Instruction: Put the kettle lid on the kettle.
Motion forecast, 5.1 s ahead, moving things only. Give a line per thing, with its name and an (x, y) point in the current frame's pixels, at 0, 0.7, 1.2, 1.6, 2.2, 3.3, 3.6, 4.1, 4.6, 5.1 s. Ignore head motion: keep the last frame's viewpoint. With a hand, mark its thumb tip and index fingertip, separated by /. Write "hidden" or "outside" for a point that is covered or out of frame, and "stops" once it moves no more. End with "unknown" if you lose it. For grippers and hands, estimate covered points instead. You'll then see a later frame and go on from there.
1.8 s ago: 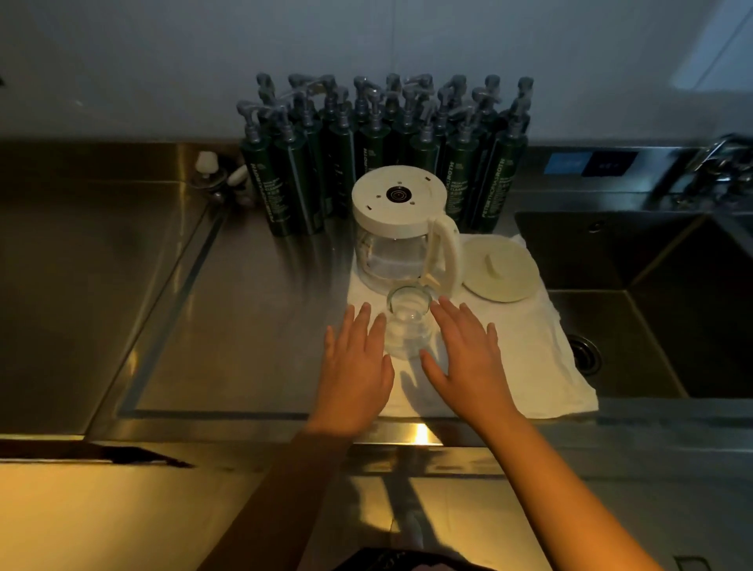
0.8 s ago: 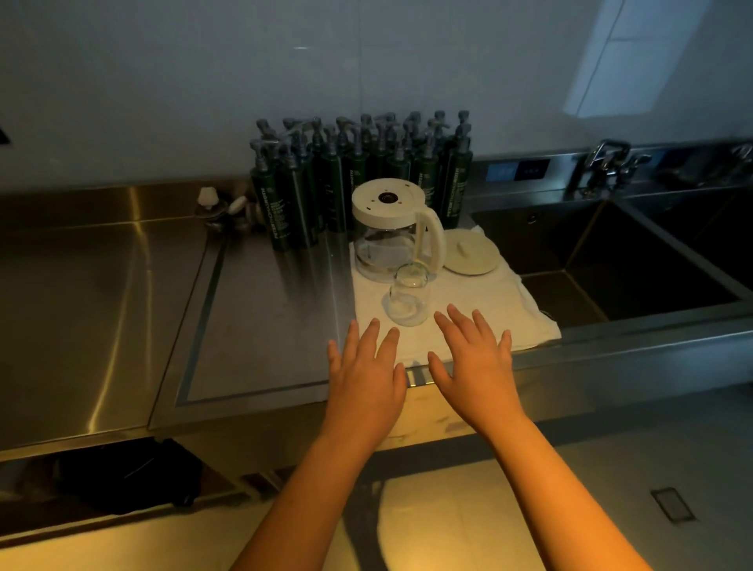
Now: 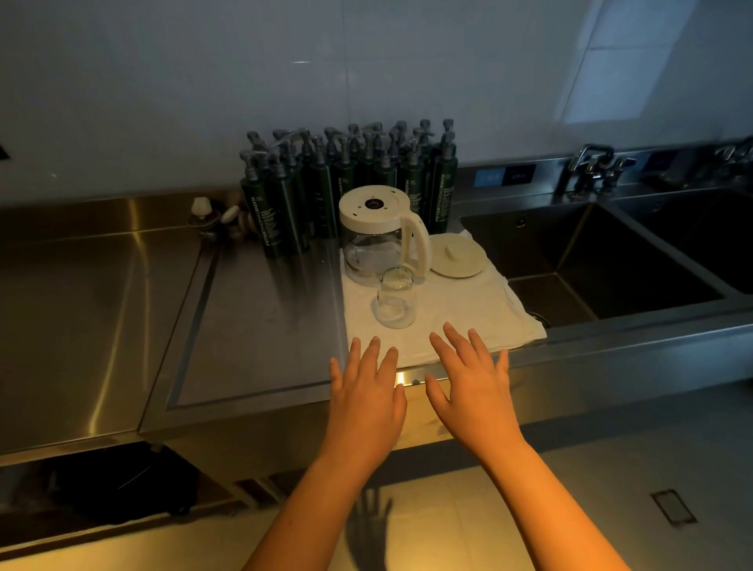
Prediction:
left hand: (402, 372)/(393, 330) (401, 364)/(393, 322) (411, 301)/(402, 282) (422, 261)/(410, 250) (417, 257)/(405, 245) (378, 301)/(371, 283) (361, 325)/(357, 290) (381, 276)/(380, 248) (410, 247)/(400, 241) (407, 242)/(398, 240)
right hand: (427, 385)/(434, 342) (426, 377)/(433, 333) (439, 289)/(449, 245) (438, 256)/(449, 206) (432, 270)/(448, 209) (421, 294)/(431, 249) (402, 315)/(413, 267) (412, 292)/(418, 258) (425, 234)/(427, 204) (419, 244)/(419, 215)

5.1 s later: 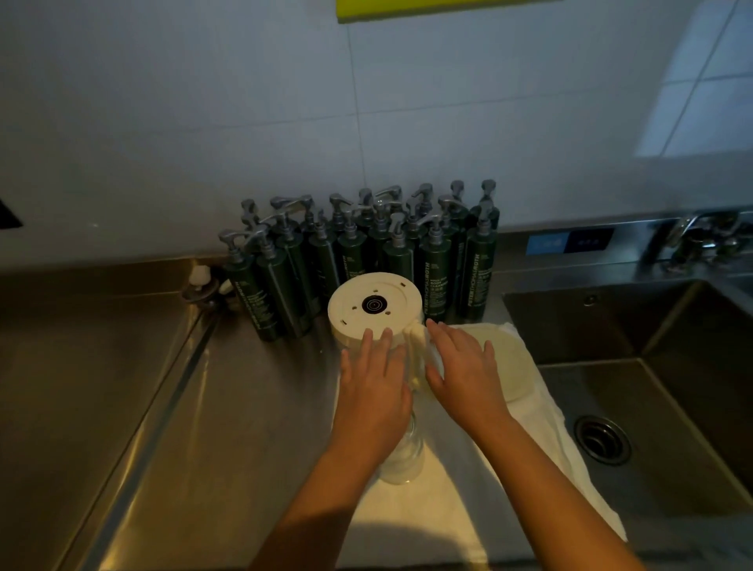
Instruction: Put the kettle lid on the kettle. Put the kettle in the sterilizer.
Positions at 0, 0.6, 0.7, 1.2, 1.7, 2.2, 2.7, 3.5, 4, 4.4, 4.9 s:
glass kettle with cream handle: (378, 327) (374, 322) (372, 322) (342, 322) (329, 325) (334, 333) (327, 339) (350, 363) (352, 364) (318, 353) (287, 355)
left hand: (402, 386)/(396, 368) (388, 371)/(390, 347) (384, 367)/(389, 347) (355, 375)/(361, 325) (337, 364)/(344, 319) (320, 366)/(325, 325) (306, 345)/(315, 328) (334, 365)/(344, 325) (322, 334)/(327, 301) (262, 341)/(256, 311) (222, 379)/(218, 348)
right hand: (428, 371)/(432, 327) (419, 346)/(418, 315) (417, 347)/(415, 316) (370, 344)/(362, 316) (339, 339)/(346, 303) (362, 359)/(366, 331) (354, 360)/(352, 325) (359, 344)/(361, 308) (376, 338)/(390, 305) (317, 320)/(321, 284) (241, 353)/(230, 322)

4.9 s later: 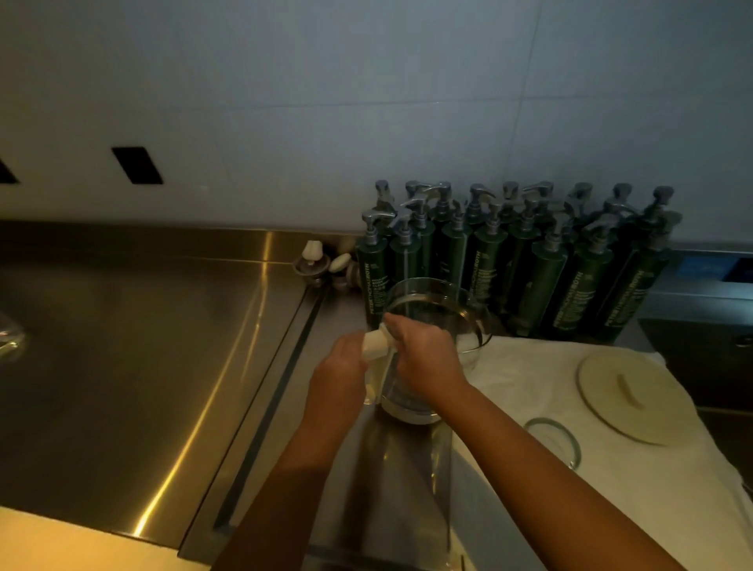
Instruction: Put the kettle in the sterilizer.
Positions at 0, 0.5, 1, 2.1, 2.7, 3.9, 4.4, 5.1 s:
glass kettle with cream handle: (427, 350) (401, 345) (390, 353) stops
round cream kettle lid: (635, 397) (635, 397) (635, 397) (635, 397) (635, 397) (632, 394) (625, 377) (554, 327)
left hand: (366, 364)/(364, 331) (332, 358)/(326, 328) (337, 368)/(331, 327) (525, 429)/(522, 403) (588, 408)/(590, 378) (620, 381)/(617, 348) (608, 393)/(599, 371) (486, 343)/(480, 314)
right hand: (392, 341)/(382, 306) (354, 342)/(344, 306) (346, 356)/(336, 317) (536, 430)/(546, 386) (621, 406)/(628, 373) (623, 382)/(626, 371) (618, 383)/(630, 371) (547, 318)/(550, 306)

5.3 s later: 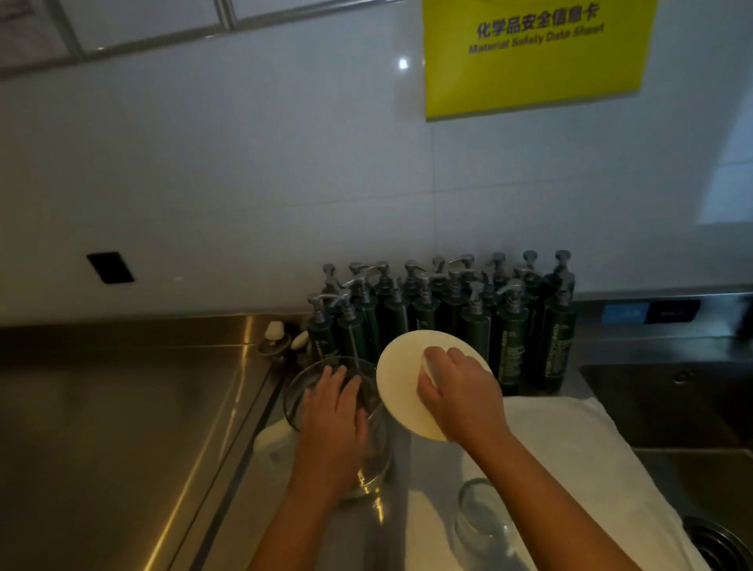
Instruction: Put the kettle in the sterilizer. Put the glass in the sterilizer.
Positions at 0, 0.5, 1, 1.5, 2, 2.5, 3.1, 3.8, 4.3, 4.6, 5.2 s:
glass kettle with cream handle: (339, 427) (339, 427) (339, 427) (330, 437) (330, 434) (300, 394) (179, 451) outside hidden hidden outside
round cream kettle lid: (433, 385) (354, 393) (343, 393) (346, 401) (350, 395) (356, 365) (268, 396) outside hidden outside outside
left hand: (354, 419)/(353, 386) (285, 441)/(278, 414) (284, 476)/(283, 429) (293, 442)/(291, 417) (296, 451)/(286, 438) (275, 427)/(261, 422) (147, 503)/(115, 506) outside unknown
right hand: (424, 372)/(430, 359) (341, 373)/(348, 355) (336, 385)/(346, 372) (338, 392)/(350, 378) (341, 383)/(352, 372) (351, 355)/(361, 335) (253, 380)/(257, 343) outside unknown

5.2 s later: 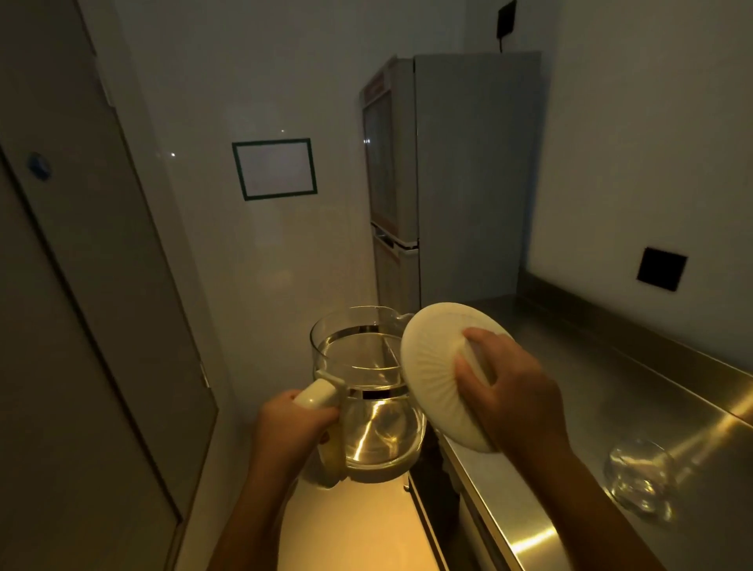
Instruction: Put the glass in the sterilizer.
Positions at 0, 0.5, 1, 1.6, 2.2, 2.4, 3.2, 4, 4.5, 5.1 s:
glass kettle with cream handle: (369, 396) (357, 322) (381, 298) (409, 295) stops
round cream kettle lid: (464, 376) (405, 297) (410, 275) (425, 264) (428, 267) (428, 269) (436, 272) (464, 292) (459, 319) (456, 321)
left hand: (336, 417)/(318, 398) (329, 326)/(325, 319) (359, 295)/(352, 288) (390, 290)/(385, 286) (389, 298)/(386, 293) (389, 300)/(387, 295) (397, 274)/(390, 264) (442, 271)/(445, 257) (437, 273)/(440, 261) (435, 275)/(439, 265)
right hand: (453, 361)/(463, 333) (406, 288)/(419, 270) (412, 270)/(422, 258) (426, 259)/(434, 252) (429, 260)/(438, 254) (429, 263)/(437, 257) (436, 265)/(447, 259) (464, 283)/(474, 277) (453, 312)/(461, 310) (450, 311)/(459, 309)

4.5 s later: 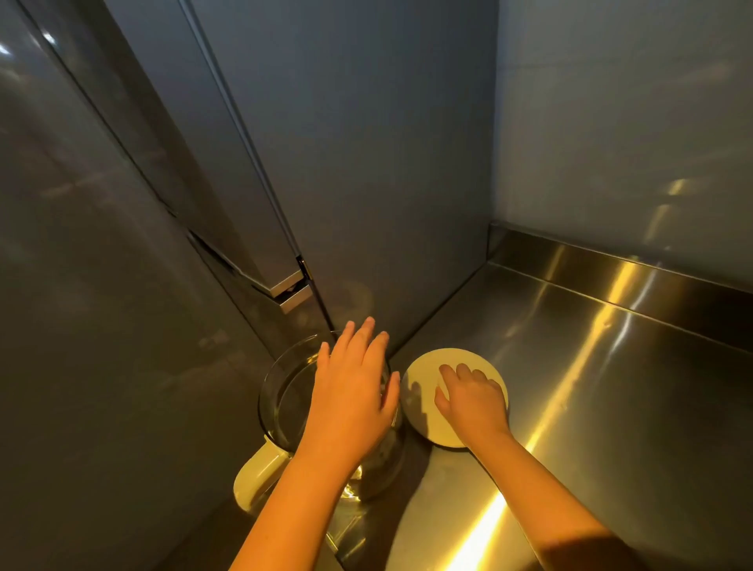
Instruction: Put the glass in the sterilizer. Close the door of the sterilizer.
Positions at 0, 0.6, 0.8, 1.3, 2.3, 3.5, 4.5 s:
left hand: (398, 359)/(387, 312) (395, 363)/(386, 320) (398, 364)/(389, 320) (370, 361)/(362, 310) outside (108, 300)/(108, 270) (143, 253)/(163, 239)
right hand: (438, 387)/(445, 366) (428, 385)/(437, 363) (429, 386)/(444, 360) (438, 340)/(460, 299) (15, 453)/(25, 403) (113, 280)/(129, 252) (173, 280)/(180, 251)

